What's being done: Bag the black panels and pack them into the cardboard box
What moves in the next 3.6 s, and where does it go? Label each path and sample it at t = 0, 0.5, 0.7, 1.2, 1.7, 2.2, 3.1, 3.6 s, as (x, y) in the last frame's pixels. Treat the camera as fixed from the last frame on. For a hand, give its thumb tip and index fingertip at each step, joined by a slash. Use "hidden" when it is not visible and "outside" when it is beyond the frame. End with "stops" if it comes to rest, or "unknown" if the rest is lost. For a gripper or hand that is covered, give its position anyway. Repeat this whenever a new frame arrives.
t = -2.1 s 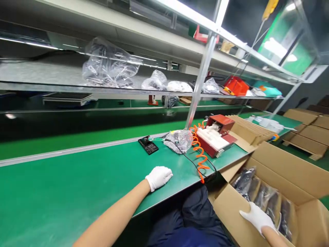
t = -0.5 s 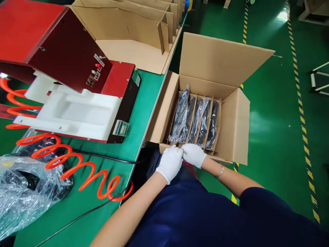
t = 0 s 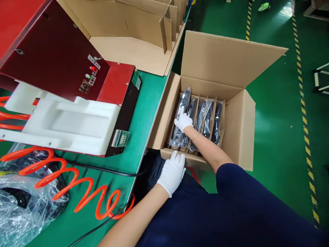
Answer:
open cardboard box with dividers: (202, 118) (202, 118) (202, 118) (202, 118) (202, 118) (202, 121) (205, 123) (208, 116)
left hand: (182, 167)/(182, 155) (175, 160)/(178, 149) (173, 157)/(176, 152) (175, 154)/(175, 154) (176, 155)/(175, 154) (173, 154)/(174, 154) (175, 151)/(167, 140) (179, 150)/(177, 143)
right hand: (176, 119)/(183, 107) (175, 119)/(181, 110) (179, 115)/(185, 105) (185, 115)/(192, 102) (177, 118)/(182, 108) (196, 164)/(193, 160) (201, 161)/(197, 155) (212, 153)/(207, 147)

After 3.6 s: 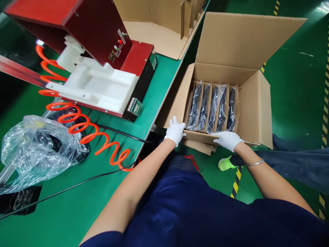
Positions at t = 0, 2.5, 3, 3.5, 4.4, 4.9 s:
open cardboard box with dividers: (216, 105) (216, 122) stops

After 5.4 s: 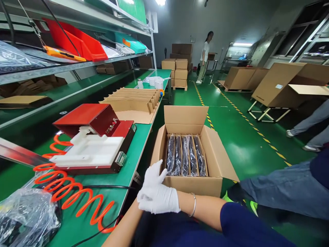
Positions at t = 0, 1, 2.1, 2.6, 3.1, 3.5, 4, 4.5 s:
left hand: (164, 171)/(160, 162) (158, 193)/(160, 185) (162, 200)/(164, 189) stops
right hand: (135, 209)/(131, 202) (187, 188)/(189, 179) (180, 185)/(181, 180) stops

